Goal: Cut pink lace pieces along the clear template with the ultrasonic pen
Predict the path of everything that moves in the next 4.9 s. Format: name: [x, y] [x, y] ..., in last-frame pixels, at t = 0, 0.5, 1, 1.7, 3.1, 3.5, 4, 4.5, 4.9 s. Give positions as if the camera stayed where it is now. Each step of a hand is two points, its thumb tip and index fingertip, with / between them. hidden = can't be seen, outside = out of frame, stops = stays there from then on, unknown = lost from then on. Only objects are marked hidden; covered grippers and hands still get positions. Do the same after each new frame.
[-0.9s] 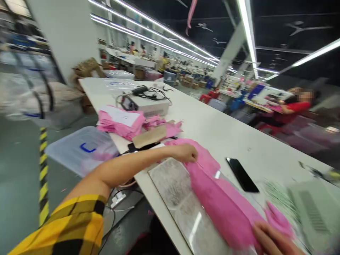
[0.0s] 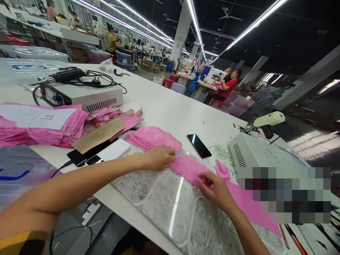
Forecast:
pink lace piece: [189, 169] [196, 173] [197, 173] [171, 203] [183, 211] stops
pink lace piece: hidden hidden hidden [196, 172] [235, 183] [248, 248] [247, 249] [239, 245] [239, 245]
left hand: [170, 165]/[170, 164] [177, 166]/[173, 169] [179, 166]/[177, 169] [152, 182]/[152, 186] [219, 189]/[215, 187] [225, 248]/[225, 242] outside/[235, 243] [233, 200]/[231, 202] [233, 200]/[229, 201]
right hand: [198, 180]/[199, 178] [205, 184]/[204, 188] [210, 185]/[208, 188] [182, 179]/[180, 176] [266, 189]/[259, 189] outside outside outside outside

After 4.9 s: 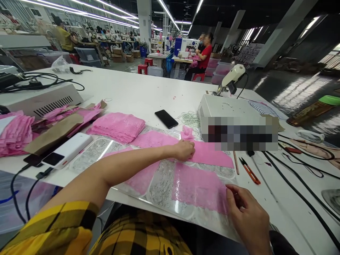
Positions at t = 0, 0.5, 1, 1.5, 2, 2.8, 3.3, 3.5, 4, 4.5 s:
plain pink fabric piece: [208, 154] [208, 153] [207, 152] [207, 152] [206, 152] [205, 184] [205, 187] [205, 188] [204, 186] [200, 182]
plain pink fabric piece: hidden hidden hidden hidden hidden hidden hidden hidden [216, 194] [199, 190]
right hand: [228, 190]/[225, 188] [213, 170]/[210, 169] [198, 157]/[196, 157] [199, 156]/[198, 158] [208, 158]/[205, 157] [226, 207]/[218, 197] [230, 212]/[219, 201] [230, 216]/[220, 202] [197, 193]/[195, 187] [224, 197]/[221, 189]

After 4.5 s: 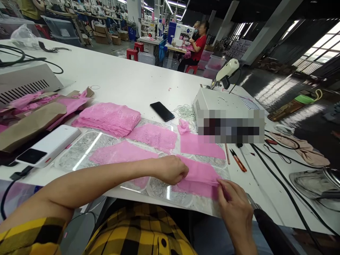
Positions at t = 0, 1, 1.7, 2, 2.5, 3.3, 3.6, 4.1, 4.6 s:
plain pink fabric piece: [198, 173] [134, 167] [132, 164] [132, 152] stops
plain pink fabric piece: [201, 184] [201, 184] [201, 184] [201, 184] [203, 177] [210, 180] [212, 181] [204, 179] [201, 177]
left hand: [179, 176]/[180, 181] [121, 156]/[123, 159] [120, 165]/[129, 158] [141, 172]/[146, 172] [179, 179]/[176, 180] [200, 189]/[210, 189] [202, 192]/[217, 186] [210, 197]/[221, 187] [212, 192]/[218, 175]
right hand: [219, 185]/[216, 178] [157, 165]/[160, 166] [151, 168]/[146, 168] [187, 180]/[183, 176] [186, 188]/[183, 184] [229, 203]/[227, 193] [239, 211]/[243, 199] [237, 206]/[236, 196] [231, 202]/[232, 190]

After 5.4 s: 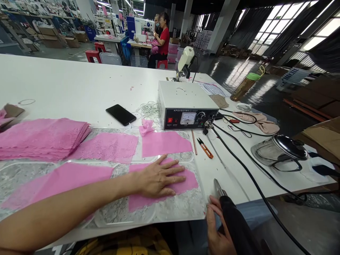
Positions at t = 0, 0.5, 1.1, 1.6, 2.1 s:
black ultrasonic cutting pen: [236, 225] [244, 221] [254, 214] [249, 209] [249, 208]

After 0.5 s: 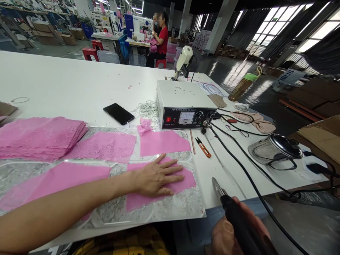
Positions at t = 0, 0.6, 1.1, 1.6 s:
black ultrasonic cutting pen: [241, 219] [253, 213] [249, 209] [248, 207]

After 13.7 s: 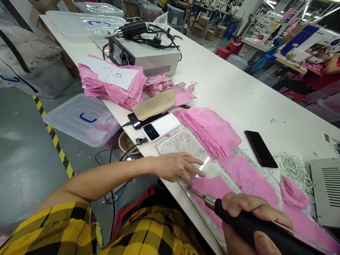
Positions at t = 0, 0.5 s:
black ultrasonic cutting pen: [250, 225] [258, 215]
right hand: [263, 228]/[263, 218] [259, 209]/[262, 203]

